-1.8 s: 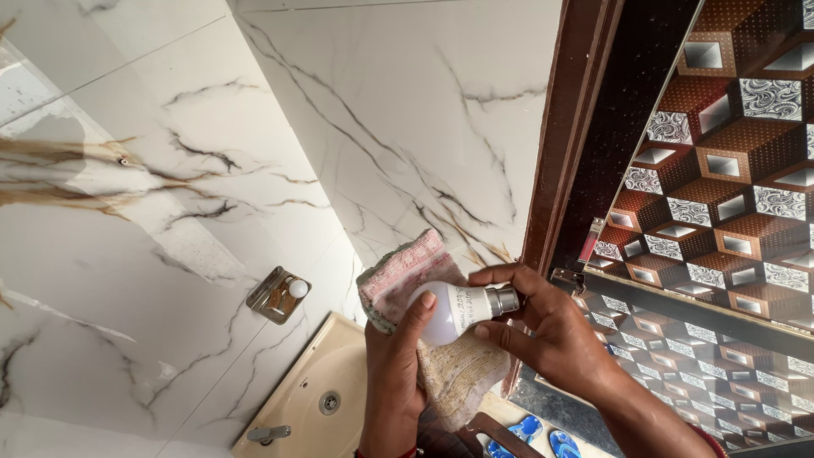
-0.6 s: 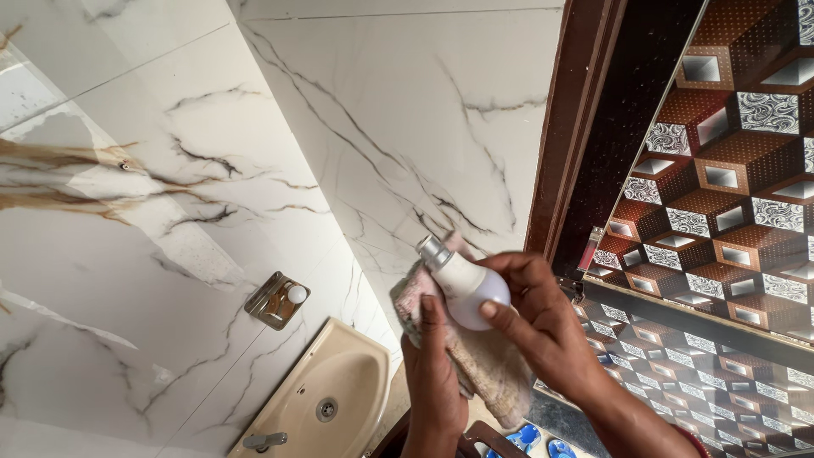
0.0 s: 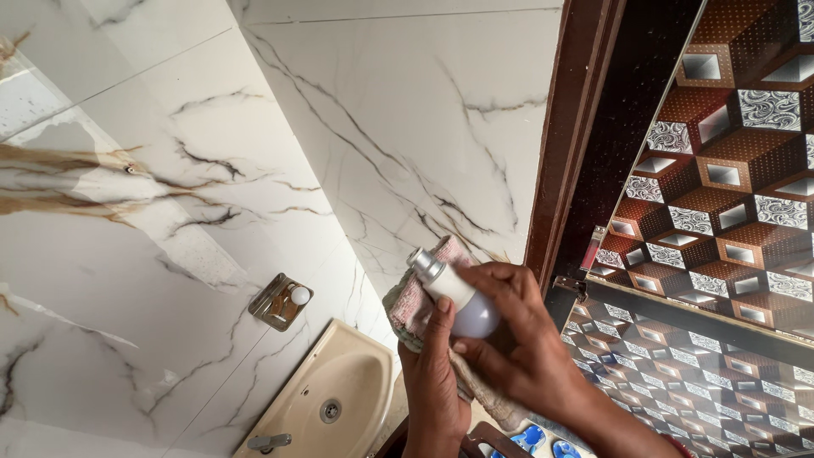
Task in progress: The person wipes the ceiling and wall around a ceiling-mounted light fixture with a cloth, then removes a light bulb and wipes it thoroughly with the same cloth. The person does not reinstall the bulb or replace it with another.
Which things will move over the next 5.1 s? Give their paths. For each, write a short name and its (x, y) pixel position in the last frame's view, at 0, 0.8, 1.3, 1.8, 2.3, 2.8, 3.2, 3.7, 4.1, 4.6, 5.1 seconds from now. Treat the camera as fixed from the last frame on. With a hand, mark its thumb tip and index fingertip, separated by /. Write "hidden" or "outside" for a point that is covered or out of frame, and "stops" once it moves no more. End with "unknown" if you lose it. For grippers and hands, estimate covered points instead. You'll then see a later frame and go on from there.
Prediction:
white LED light bulb: (458, 298) (449, 301) (449, 300) (438, 299) (437, 306) (438, 306) (445, 305) (452, 308) (464, 305) (469, 305) (472, 320)
pink and beige cloth: (445, 331) (445, 334) (445, 331) (435, 330) (435, 337) (436, 339) (441, 338) (447, 338) (460, 338) (465, 337) (464, 347)
left hand: (440, 305)/(442, 285) (448, 306)/(429, 274) (446, 302)/(432, 275) (432, 305)/(428, 283) (424, 302)/(424, 281) (431, 304)/(427, 278) (439, 301)/(433, 278) (446, 304)/(439, 281) (461, 304)/(447, 277) (469, 305)/(444, 280) (470, 320)/(451, 288)
right hand: (459, 345)/(464, 275) (462, 353)/(475, 274) (458, 345)/(480, 285) (457, 336)/(466, 286) (454, 341)/(460, 284) (467, 334)/(462, 280) (467, 338)/(468, 279) (472, 339)/(483, 284) (492, 330)/(499, 285) (492, 345)/(506, 288) (488, 370)/(513, 310)

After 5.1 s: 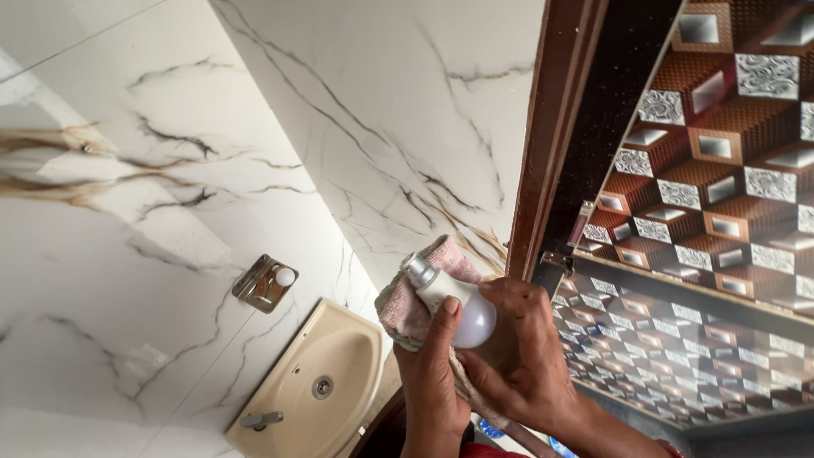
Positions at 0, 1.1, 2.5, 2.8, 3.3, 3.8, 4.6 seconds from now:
white LED light bulb: (453, 303) (412, 364) (388, 356) (393, 357) (410, 355) (429, 324) (449, 295)
pink and beige cloth: (445, 331) (402, 396) (379, 383) (382, 387) (398, 383) (415, 351) (437, 322)
left hand: (450, 303)/(433, 270) (403, 370)/(409, 323) (376, 358)/(387, 313) (379, 363)/(389, 314) (406, 361)/(412, 321) (420, 328)/(426, 293) (443, 299)/(441, 270)
right hand: (469, 354)/(495, 292) (428, 416)/(447, 348) (383, 417)/(426, 352) (399, 414)/(431, 342) (410, 418)/(449, 349) (420, 384)/(464, 319) (444, 345)/(488, 287)

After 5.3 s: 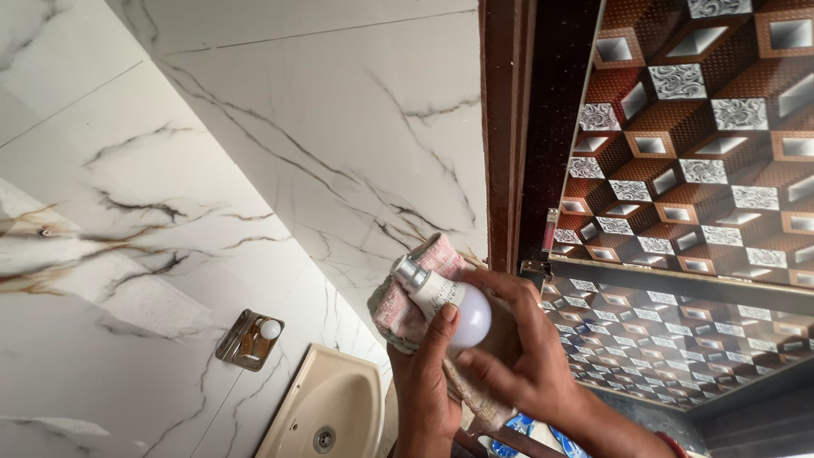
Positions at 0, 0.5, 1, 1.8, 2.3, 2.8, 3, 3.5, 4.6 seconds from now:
white LED light bulb: (446, 303) (442, 296) (433, 296) (412, 312) (436, 323) (437, 352) (454, 331) (450, 364) (481, 365)
pink and beige cloth: (440, 333) (437, 326) (429, 326) (403, 342) (412, 370) (412, 369) (410, 357) (417, 375) (453, 368)
left hand: (446, 312)/(435, 283) (435, 305)/(420, 281) (432, 303)/(420, 284) (411, 319)/(392, 288) (376, 334)/(401, 301) (343, 342)/(393, 311) (362, 339)/(393, 303) (372, 329)/(403, 305) (401, 311)/(440, 291)
right hand: (464, 352)/(486, 273) (454, 346)/(479, 276) (450, 338)/(469, 277) (410, 365)/(421, 291) (420, 363)/(428, 302) (428, 385)/(440, 333) (450, 352)/(454, 327) (446, 391)/(439, 343) (481, 386)/(463, 360)

